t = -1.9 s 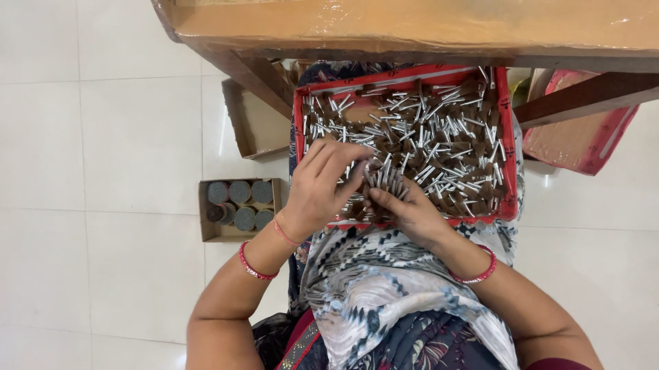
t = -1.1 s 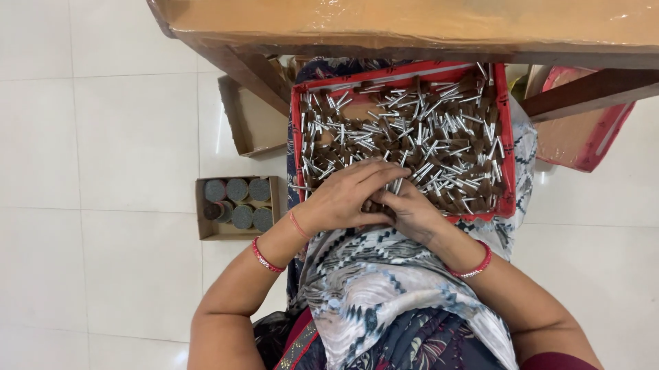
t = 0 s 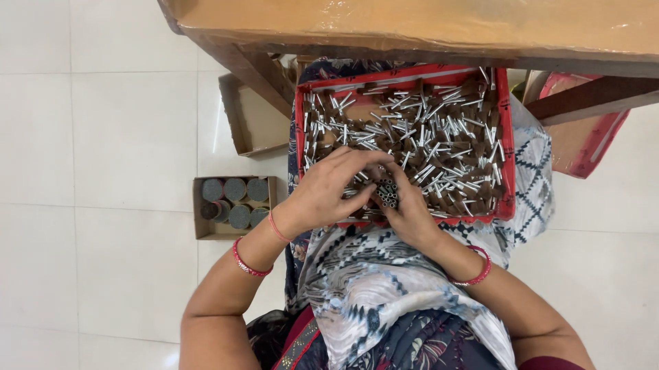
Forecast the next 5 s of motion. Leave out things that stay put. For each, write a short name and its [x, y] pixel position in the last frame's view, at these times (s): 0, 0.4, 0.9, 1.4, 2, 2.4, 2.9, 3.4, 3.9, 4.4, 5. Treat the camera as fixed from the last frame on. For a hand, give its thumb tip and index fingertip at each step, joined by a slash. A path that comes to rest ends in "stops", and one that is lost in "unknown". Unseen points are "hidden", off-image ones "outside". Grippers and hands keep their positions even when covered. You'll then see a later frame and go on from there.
bundle of brown brush heads with silver ferrules: [386, 193] [385, 194] [396, 189] [396, 207] [481, 160] [457, 176] [438, 172] [465, 166] [431, 175] [414, 191] [441, 176]
left hand: [369, 188]/[387, 157] [370, 188]/[394, 151] [396, 220]/[404, 167] [391, 233]/[413, 183] [409, 182]/[409, 168] [414, 178]/[412, 167] [413, 194]/[425, 182] [393, 191]/[390, 183] [409, 201]/[398, 174] [411, 218]/[433, 168] [358, 160]/[358, 144]
right hand: [380, 201]/[385, 158] [386, 203]/[387, 158] [389, 188]/[381, 183] [383, 197]/[373, 185] [467, 152]/[461, 156] [443, 171]/[437, 173] [437, 159]/[422, 162] [454, 161]/[443, 160] [418, 176]/[409, 170] [401, 193]/[394, 179] [422, 172]/[426, 190]

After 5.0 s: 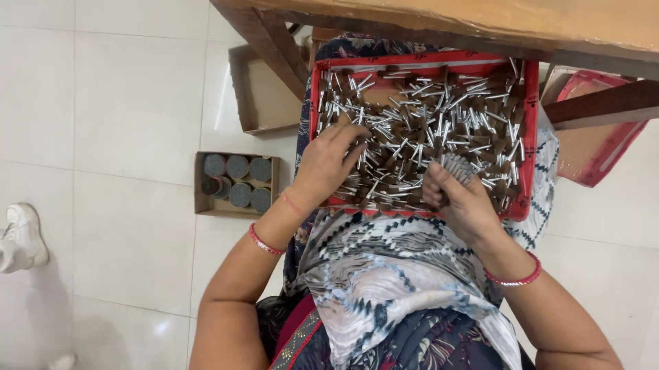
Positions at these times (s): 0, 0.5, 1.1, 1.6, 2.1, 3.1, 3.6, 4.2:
bundle of brown brush heads with silver ferrules: [453, 173] [435, 166] [421, 184] [421, 180] [413, 179] [430, 172] [411, 178] [414, 191]
left hand: [370, 151]/[371, 135] [384, 172]/[385, 155] [388, 190]/[402, 176] [391, 157]/[394, 129] [398, 169]/[410, 152] [383, 167]/[387, 156] [411, 222]/[421, 142] [415, 224]/[432, 178]
right hand: [435, 167]/[436, 186] [420, 163]/[415, 168] [418, 173]/[404, 177] [405, 183]/[400, 174] [399, 187]/[394, 179] [417, 172]/[408, 166] [406, 178]/[395, 174] [399, 191]/[392, 175]

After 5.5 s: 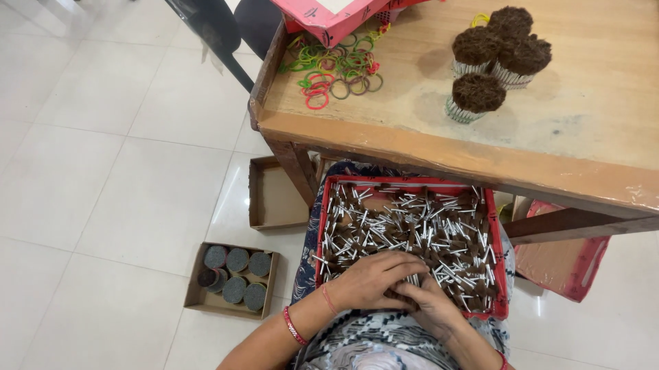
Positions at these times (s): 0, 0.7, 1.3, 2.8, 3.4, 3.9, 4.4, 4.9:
bundle of brown brush heads with silver ferrules: [408, 284] [412, 285] [426, 259] [412, 281] [410, 288] [425, 288] [431, 298] [392, 289]
left hand: [410, 309]/[425, 269] [408, 311]/[429, 269] [415, 288]/[405, 269] [405, 312]/[428, 263] [408, 308]/[429, 274] [327, 231]/[311, 204] [330, 246]/[329, 234] [366, 276]/[371, 266]
right hand: [400, 284]/[400, 268] [402, 276]/[402, 261] [432, 247]/[420, 246] [403, 269]/[400, 255] [400, 276]/[395, 263] [404, 293]/[407, 290] [412, 298]/[412, 301] [388, 276]/[378, 280]

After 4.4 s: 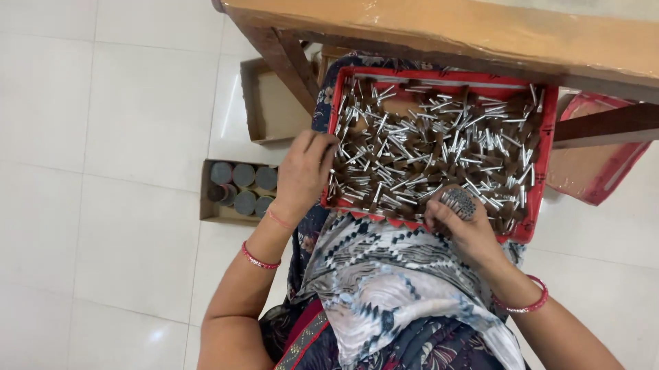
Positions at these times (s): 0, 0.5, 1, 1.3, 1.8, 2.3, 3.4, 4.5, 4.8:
bundle of brown brush heads with silver ferrules: [456, 205] [411, 197] [434, 190] [414, 189] [421, 198] [436, 184] [433, 167] [423, 175] [430, 166]
left hand: [337, 151]/[335, 137] [381, 186]/[389, 175] [356, 183]/[355, 174] [387, 189]/[382, 180] [413, 226]/[433, 172] [346, 163]/[351, 151] [395, 181]/[394, 169] [376, 170]/[372, 159] [392, 181]/[392, 160]
right hand: [433, 206]/[432, 208] [407, 183]/[394, 187] [419, 186]/[416, 181] [407, 187]/[399, 184] [410, 196]/[405, 186] [422, 177]/[417, 176] [423, 160]/[416, 156] [410, 176]/[407, 167] [416, 161]/[412, 155]

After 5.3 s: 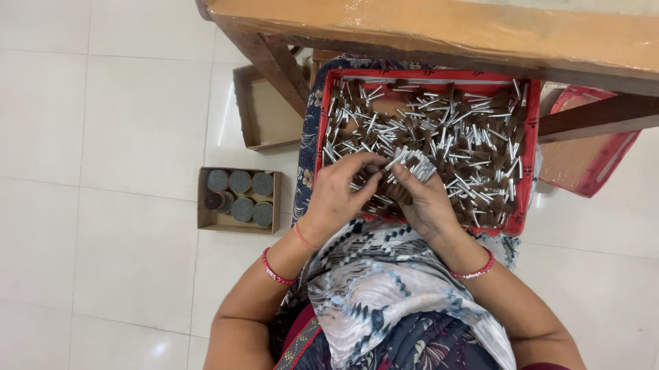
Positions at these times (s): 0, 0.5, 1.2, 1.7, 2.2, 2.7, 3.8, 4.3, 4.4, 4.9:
bundle of brown brush heads with silver ferrules: [411, 173] [416, 168] [397, 185] [398, 185] [406, 173] [403, 192] [411, 200] [438, 181] [424, 185] [444, 171]
left hand: [378, 177]/[379, 158] [376, 181]/[374, 163] [386, 182]/[396, 169] [388, 186]/[395, 168] [389, 182]/[392, 169] [403, 221]/[421, 165] [401, 234]/[420, 180] [355, 192]/[352, 186] [358, 190]/[356, 181] [362, 204]/[366, 194]
right hand: [399, 166]/[395, 158] [407, 160]/[397, 158] [378, 196]/[377, 189] [379, 196]/[379, 191] [401, 172]/[393, 168] [391, 188]/[388, 172] [398, 199]/[392, 185] [424, 177]/[421, 177] [410, 186]/[406, 179] [429, 170]/[427, 163]

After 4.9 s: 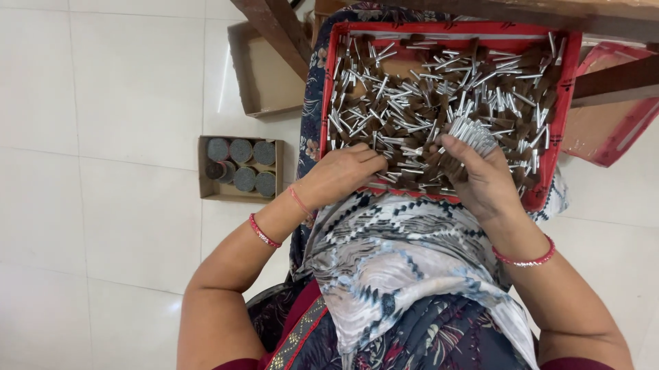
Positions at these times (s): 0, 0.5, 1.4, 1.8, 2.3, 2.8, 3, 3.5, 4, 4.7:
bundle of brown brush heads with silver ferrules: [466, 142] [441, 143] [439, 139] [427, 147] [462, 122] [453, 125] [446, 137] [494, 125] [475, 135] [480, 142]
left hand: [373, 177]/[378, 167] [411, 154]/[407, 143] [404, 148]/[406, 136] [419, 160]/[447, 103] [436, 169]/[427, 142] [425, 147]/[429, 134] [445, 180]/[474, 103] [397, 158]/[399, 139] [437, 162]/[421, 150] [430, 147]/[424, 136]
right hand: [449, 141]/[447, 133] [425, 148]/[425, 138] [425, 139]/[419, 130] [412, 151]/[409, 134] [451, 112]/[441, 114] [450, 122]/[438, 112] [432, 136]/[429, 117] [476, 125]/[472, 123] [463, 134]/[457, 130] [467, 142]/[462, 129]

